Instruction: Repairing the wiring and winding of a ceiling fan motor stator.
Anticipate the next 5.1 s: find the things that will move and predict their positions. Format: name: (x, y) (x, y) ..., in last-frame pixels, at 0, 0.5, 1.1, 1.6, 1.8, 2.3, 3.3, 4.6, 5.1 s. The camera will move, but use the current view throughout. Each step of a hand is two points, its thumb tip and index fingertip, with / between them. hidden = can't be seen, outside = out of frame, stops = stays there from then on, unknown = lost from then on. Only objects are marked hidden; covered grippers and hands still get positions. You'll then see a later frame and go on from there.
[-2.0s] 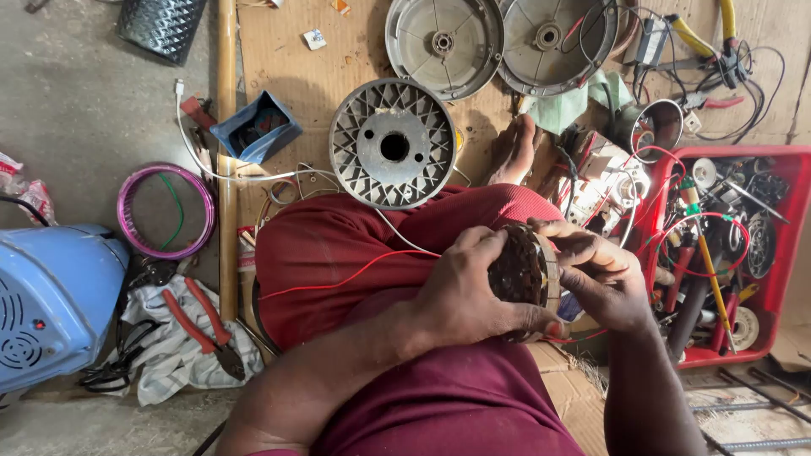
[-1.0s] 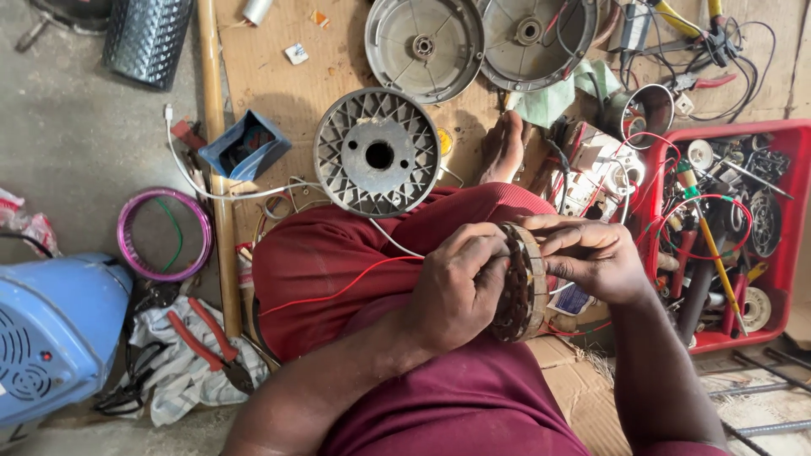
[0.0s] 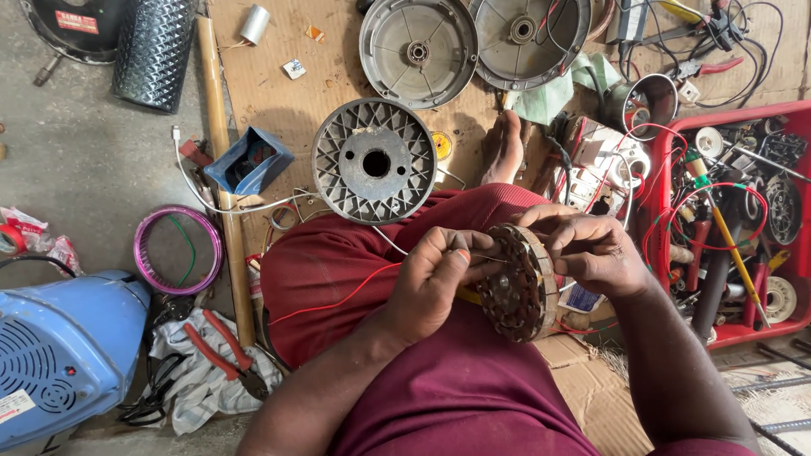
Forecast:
round fan motor stator with copper windings: (517, 282) (519, 280) (517, 282) (516, 282) (516, 282) (516, 282) (518, 281) (470, 231) (473, 226)
left hand: (463, 249)/(472, 250) (465, 266)/(458, 272) (430, 220)/(424, 233) (435, 186)/(429, 187) (437, 181)/(432, 184) (445, 170)/(439, 174) (417, 163)/(417, 168) (471, 241)/(454, 220) (487, 237)/(459, 220)
right hand: (564, 269)/(551, 260) (564, 305)/(530, 224) (562, 309)/(532, 228) (561, 311)/(532, 229) (562, 312)/(531, 228) (559, 310)/(529, 232) (553, 316)/(531, 231) (501, 215)/(502, 208) (511, 231)/(508, 211)

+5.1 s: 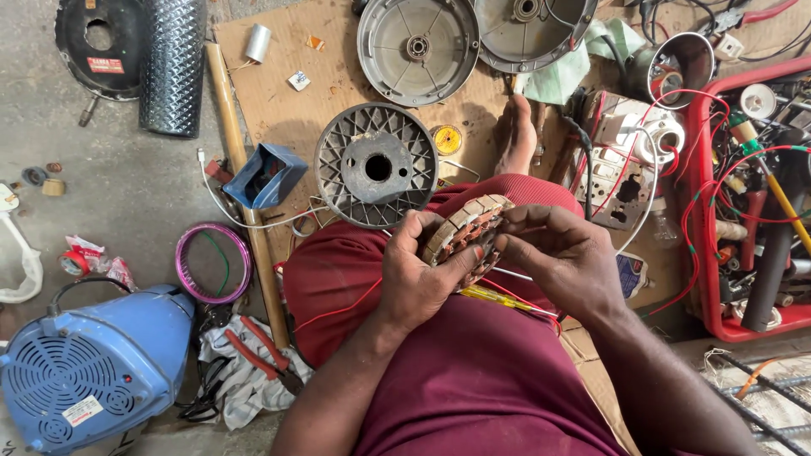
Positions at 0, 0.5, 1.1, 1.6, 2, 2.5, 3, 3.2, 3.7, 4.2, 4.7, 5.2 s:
round fan motor stator with copper windings: (468, 238) (470, 238) (472, 238) (471, 239) (459, 240) (456, 244) (452, 247) (446, 248) (449, 241) (453, 241) (454, 241) (460, 236)
yellow tester screwdriver: (494, 298) (494, 298) (494, 298) (494, 298) (494, 298) (488, 294) (503, 306) (572, 283) (569, 205) (536, 216) (540, 208) (547, 230)
left hand: (479, 250)/(452, 233) (484, 252)/(457, 227) (482, 254)/(480, 219) (482, 254)/(478, 218) (465, 248)/(454, 215) (458, 254)/(451, 221) (449, 261)/(442, 227) (445, 265)/(435, 233) (458, 250)/(440, 227) (462, 252)/(447, 227) (464, 253)/(449, 229) (469, 248)/(456, 221)
right hand: (509, 240)/(507, 218) (510, 236)/(497, 230) (506, 239)/(499, 238) (506, 242)/(498, 237) (475, 268)/(471, 252) (489, 302)/(484, 285) (490, 314)/(491, 297) (577, 303)/(551, 281) (564, 233)/(595, 171) (512, 239)/(530, 180) (493, 230)/(498, 222) (498, 240)/(500, 230)

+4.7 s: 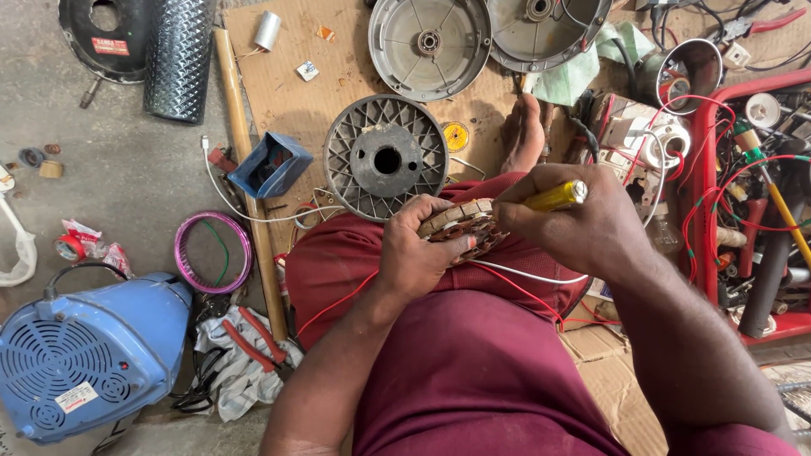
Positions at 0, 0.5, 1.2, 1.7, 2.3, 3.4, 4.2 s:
round fan motor stator with copper windings: (464, 228) (469, 223) (406, 241) (447, 233) (453, 233) (456, 232) (460, 231)
yellow tester screwdriver: (549, 199) (565, 219) (484, 325) hidden hidden hidden hidden
left hand: (473, 240)/(458, 216) (478, 235)/(466, 208) (397, 243)/(380, 221) (451, 236)/(429, 218) (458, 240)/(437, 220) (465, 240)/(440, 218) (467, 242)/(445, 220)
right hand: (505, 214)/(510, 208) (510, 224)/(511, 215) (495, 318)/(490, 307) (464, 241)/(455, 236) (688, 178)/(683, 178) (498, 174)/(493, 171) (500, 232)/(499, 228)

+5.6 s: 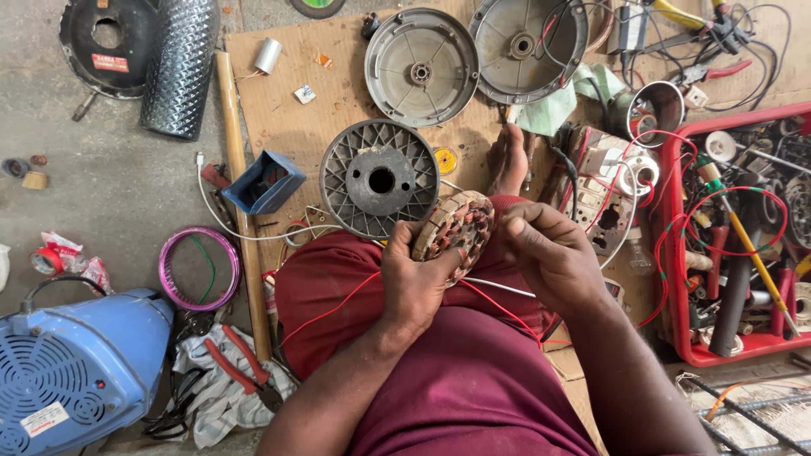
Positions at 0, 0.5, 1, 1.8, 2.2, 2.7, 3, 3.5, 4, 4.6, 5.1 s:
left hand: (461, 249)/(438, 231) (460, 252)/(438, 234) (462, 247)/(438, 232) (462, 255)/(436, 238) (462, 250)/(438, 236) (458, 249)/(435, 238) (443, 249)/(425, 223) (438, 250)/(438, 211) (440, 249)/(430, 214) (442, 247)/(429, 220) (443, 249)/(427, 225)
right hand: (520, 224)/(510, 221) (588, 191)/(585, 189) (495, 234)/(492, 208) (506, 206)/(492, 196) (499, 233)/(497, 230) (493, 241)/(489, 235) (484, 253)/(483, 242) (454, 284)/(458, 270) (474, 240)/(477, 233) stops

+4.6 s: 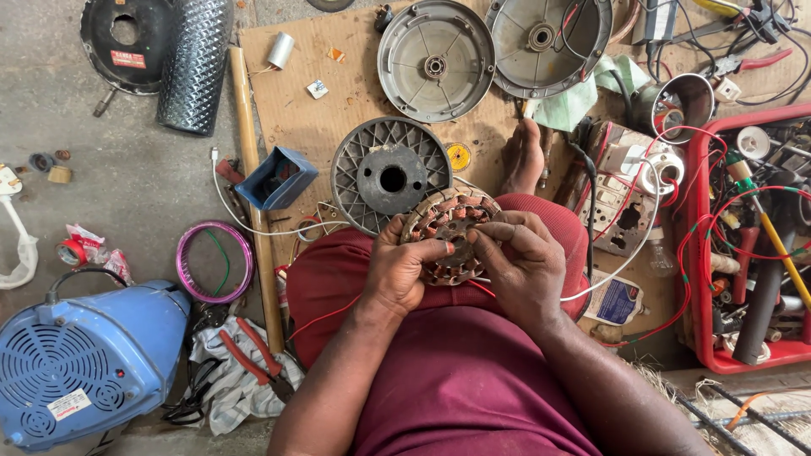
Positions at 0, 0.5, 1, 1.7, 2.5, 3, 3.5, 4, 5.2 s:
left hand: (447, 245)/(434, 217) (449, 247)/(432, 222) (450, 247)/(432, 225) (448, 247)/(431, 221) (446, 246)/(430, 224) (449, 242)/(435, 230) (442, 229)/(440, 236) (451, 235)/(443, 234) (458, 254)/(441, 218)
right hand: (475, 239)/(478, 232) (477, 239)/(478, 234) (473, 237)/(477, 229) (469, 231)/(473, 225) (538, 190)/(524, 189) (510, 242)/(501, 230) (501, 229)/(492, 217) (495, 245)/(485, 239) (502, 250)/(501, 243)

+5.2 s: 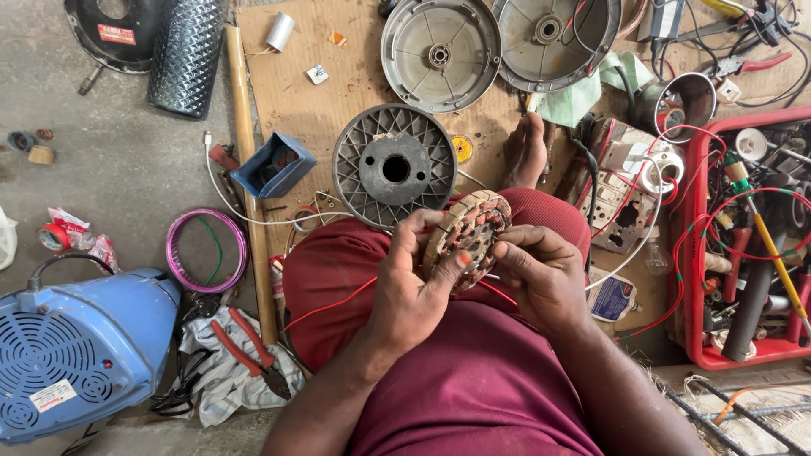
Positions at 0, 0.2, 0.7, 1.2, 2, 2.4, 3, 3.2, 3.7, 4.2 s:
left hand: (466, 254)/(449, 216) (469, 269)/(460, 253) (469, 270)/(464, 269) (462, 265)/(458, 266) (461, 266)/(458, 266) (466, 270)/(459, 267) (472, 273)/(464, 269) stops
right hand: (507, 249)/(506, 241) (494, 264)/(492, 255) (479, 283)/(481, 277) (505, 255)/(505, 250) (523, 235)/(513, 225) (522, 232)/(513, 223) (511, 233)/(508, 224) (505, 236)/(507, 217) (503, 235)/(500, 233) (499, 233)/(496, 231)

